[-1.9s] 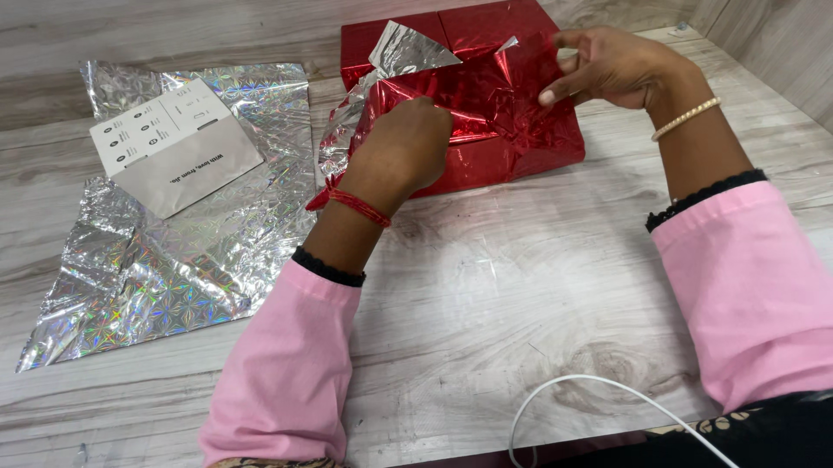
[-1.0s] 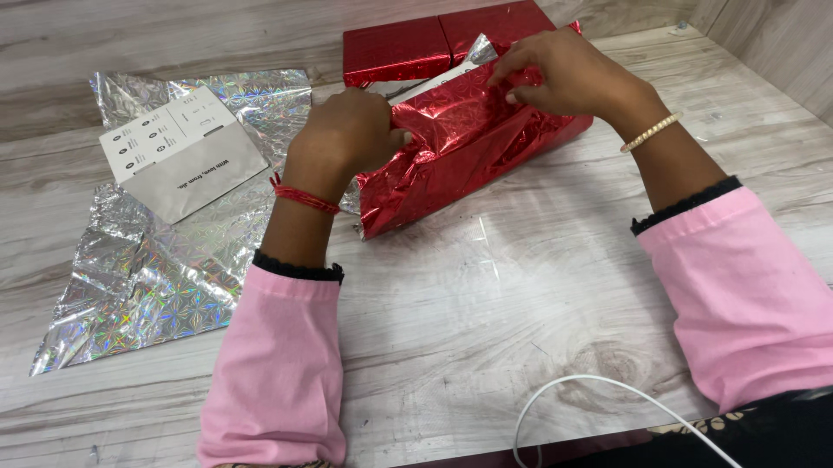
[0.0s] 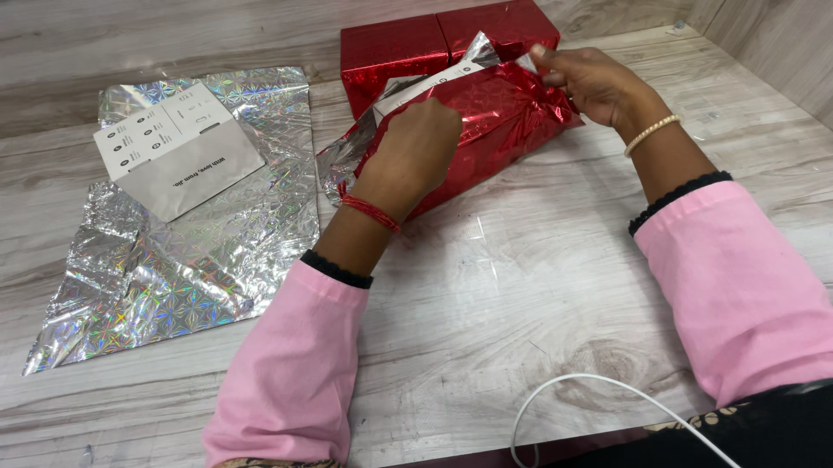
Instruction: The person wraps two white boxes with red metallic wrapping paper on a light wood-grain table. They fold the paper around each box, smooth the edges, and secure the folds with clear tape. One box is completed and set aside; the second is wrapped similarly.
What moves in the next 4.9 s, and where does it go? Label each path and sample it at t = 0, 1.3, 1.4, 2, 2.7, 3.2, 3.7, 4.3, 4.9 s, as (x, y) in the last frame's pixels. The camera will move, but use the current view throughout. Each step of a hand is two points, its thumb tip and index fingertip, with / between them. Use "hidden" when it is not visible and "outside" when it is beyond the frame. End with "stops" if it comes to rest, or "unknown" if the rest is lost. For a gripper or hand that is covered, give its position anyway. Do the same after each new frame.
red metallic wrapping paper: (475, 127) (442, 134) (441, 134) (442, 135) (445, 137) (451, 138) (463, 134) stops
left hand: (430, 146)/(436, 142) (332, 99)/(338, 139) (331, 103)/(344, 133) (311, 125)/(310, 122) (305, 132)/(309, 124) (395, 89)/(396, 95) (483, 167)/(449, 105) stops
right hand: (534, 49)/(528, 65) (543, 91)/(541, 78) (543, 90)/(541, 77) (551, 85)/(549, 71) (557, 80)/(555, 68) (557, 79)/(556, 67) (554, 75)/(553, 65) (511, 57)/(503, 65) (524, 34)/(534, 15)

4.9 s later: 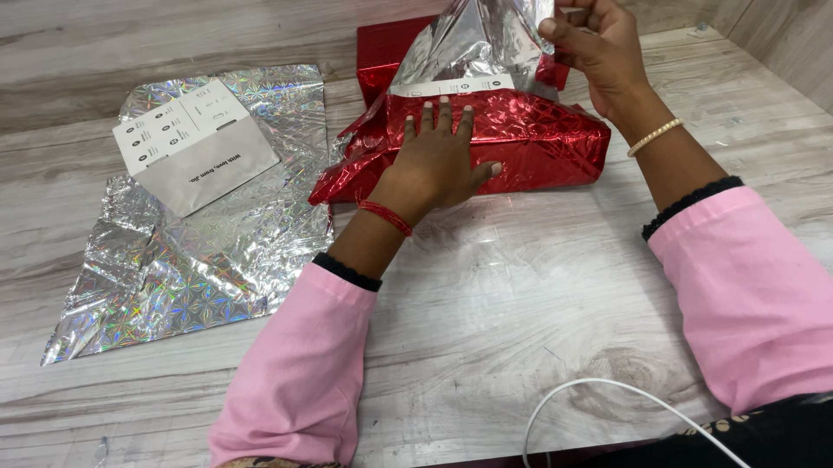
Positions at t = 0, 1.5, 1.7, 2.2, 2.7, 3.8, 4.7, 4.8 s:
red metallic wrapping paper: (479, 130) (478, 135) (475, 133) (475, 133) (451, 139) stops
left hand: (498, 168)/(467, 103) (470, 144)/(433, 145) (478, 151)/(432, 153) (476, 156)/(434, 154) (424, 124)/(431, 109) (287, 119)/(290, 109) (362, 100)/(368, 100) (362, 106)/(365, 108)
right hand: (543, 34)/(554, 14) (598, 68)/(590, 58) (599, 84)/(588, 75) (585, 72)/(572, 58) (466, 168)/(461, 116) (474, 164)/(459, 120) stops

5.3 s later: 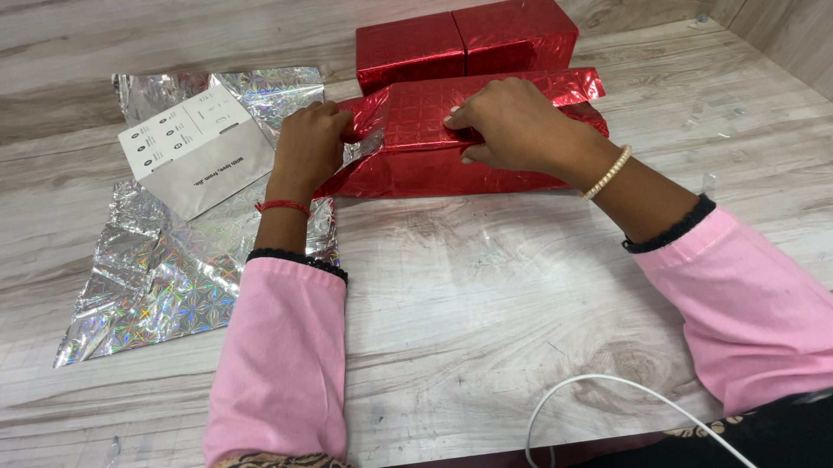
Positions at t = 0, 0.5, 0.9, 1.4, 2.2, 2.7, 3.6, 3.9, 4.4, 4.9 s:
red metallic wrapping paper: (445, 138) (444, 138) (444, 140) (459, 139) (472, 133) (469, 132) (467, 132) (466, 131) (461, 138) (439, 133)
left hand: (338, 134)/(345, 133) (356, 149)/(368, 147) (343, 96)/(367, 68) (447, 150)/(449, 98) (450, 150)/(445, 110) (449, 150)/(444, 109) (450, 147)/(444, 108) (449, 148)/(443, 109) (450, 152)/(443, 111) (445, 152)/(405, 105)
right hand: (468, 159)/(453, 124) (468, 158)/(451, 121) (469, 158)/(451, 122) (473, 157)/(460, 132) (566, 40)/(546, 60) (532, 112)/(528, 91) (538, 88)/(536, 88) (555, 95)/(561, 82) (461, 160)/(462, 96) (459, 163)/(457, 110)

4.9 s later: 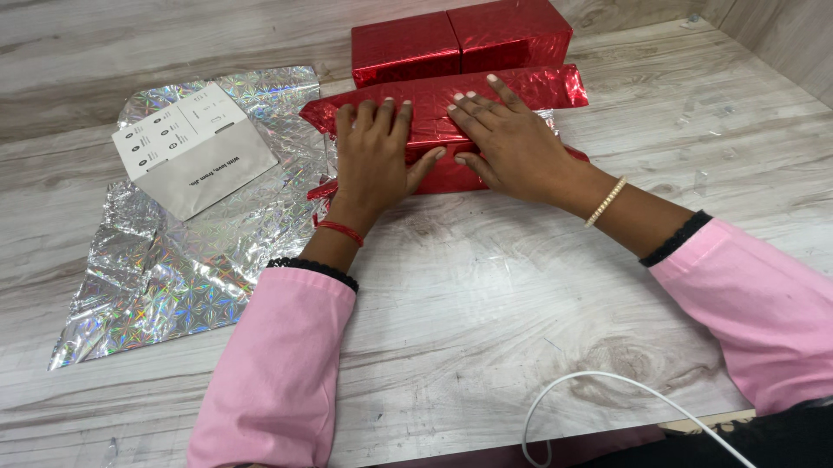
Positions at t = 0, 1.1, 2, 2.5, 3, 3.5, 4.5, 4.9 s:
red metallic wrapping paper: (437, 130) (435, 129) (449, 118) (448, 120) (446, 119) (451, 125) (444, 131) (446, 130)
piece of clear tape: hidden hidden hidden (690, 107) (681, 101) (571, 10) (440, 111) (441, 110)
left hand: (444, 149)/(404, 102) (445, 172)/(407, 113) (441, 160)/(408, 106) (439, 157)/(405, 105) (442, 158)/(406, 104) (453, 162)/(418, 110) (455, 162)/(427, 106) (455, 163)/(430, 102)
right hand: (457, 160)/(455, 107) (456, 167)/(456, 104) (662, 64)/(663, 55) (696, 116)/(699, 96) (685, 101)/(694, 97) (581, 9)/outside (475, 140)/(435, 99) (475, 140)/(436, 98)

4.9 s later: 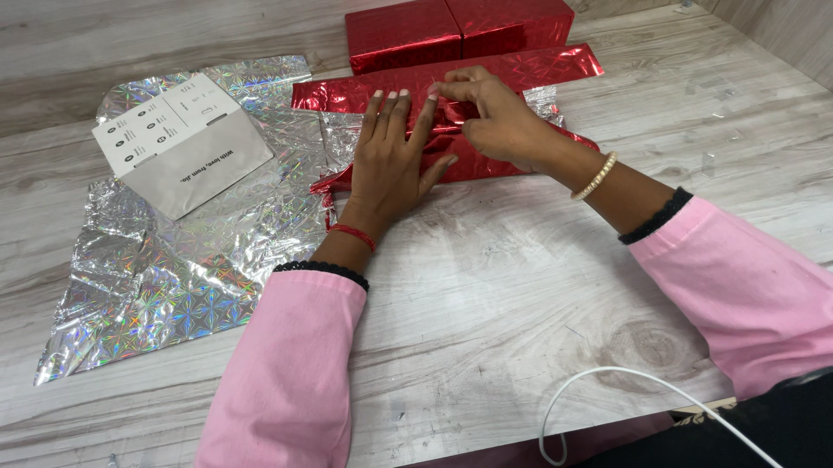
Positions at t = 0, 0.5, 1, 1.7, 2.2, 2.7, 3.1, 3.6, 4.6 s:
piece of clear tape: (441, 101) (442, 101) (444, 101) (445, 100) (439, 105) (443, 104) (445, 104) (439, 105) (437, 152)
left hand: (457, 156)/(431, 93) (457, 151)/(421, 96) (457, 151)/(421, 96) (457, 149)/(420, 98) (455, 149)/(422, 99) (454, 150)/(421, 97) (455, 150)/(418, 100) (452, 147)/(412, 104) (407, 68)/(390, 64)
right hand: (476, 132)/(435, 89) (475, 133)/(439, 87) (474, 134)/(442, 89) (474, 131)/(448, 97) (470, 134)/(429, 89) (467, 145)/(445, 93) (497, 110)/(470, 65) (488, 123)/(465, 102) (539, 119)/(531, 131)

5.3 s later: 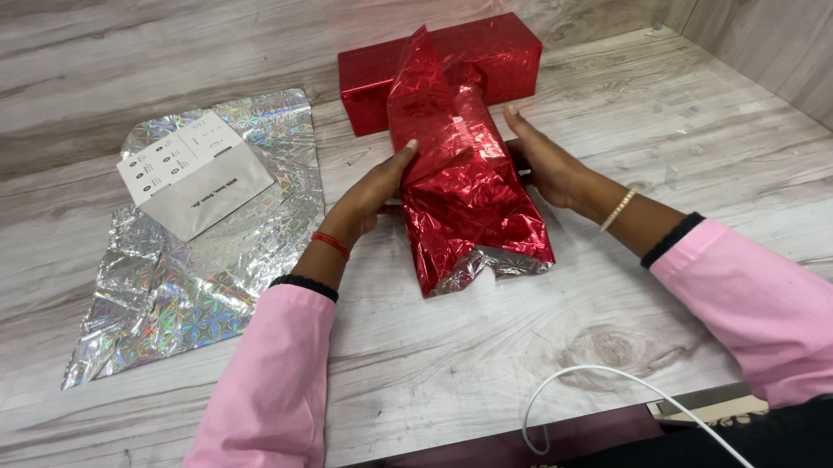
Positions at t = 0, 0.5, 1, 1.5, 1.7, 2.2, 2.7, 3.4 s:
red metallic wrapping paper: (462, 169) (435, 82) (468, 176) (440, 102) (424, 99) (432, 103) (422, 108) (421, 109)
white printed box: hidden hidden (448, 159) (393, 80) hidden hidden hidden hidden
piece of clear tape: (488, 147) hidden hidden hidden (446, 149) stops
left hand: (412, 140)/(413, 159) (416, 138)/(345, 29) (431, 194)/(383, 116) (416, 192)/(374, 108) (410, 166)/(338, 112) (419, 107)/(419, 94) (385, 83)/(407, 73) (370, 105)/(405, 77)
right hand: (510, 102)/(491, 145) (492, 97)/(495, 40) (488, 180)/(492, 139) (479, 153)/(485, 109) (485, 144)/(513, 91) (441, 117)/(427, 100) (475, 67)/(448, 72) (473, 86)/(414, 80)

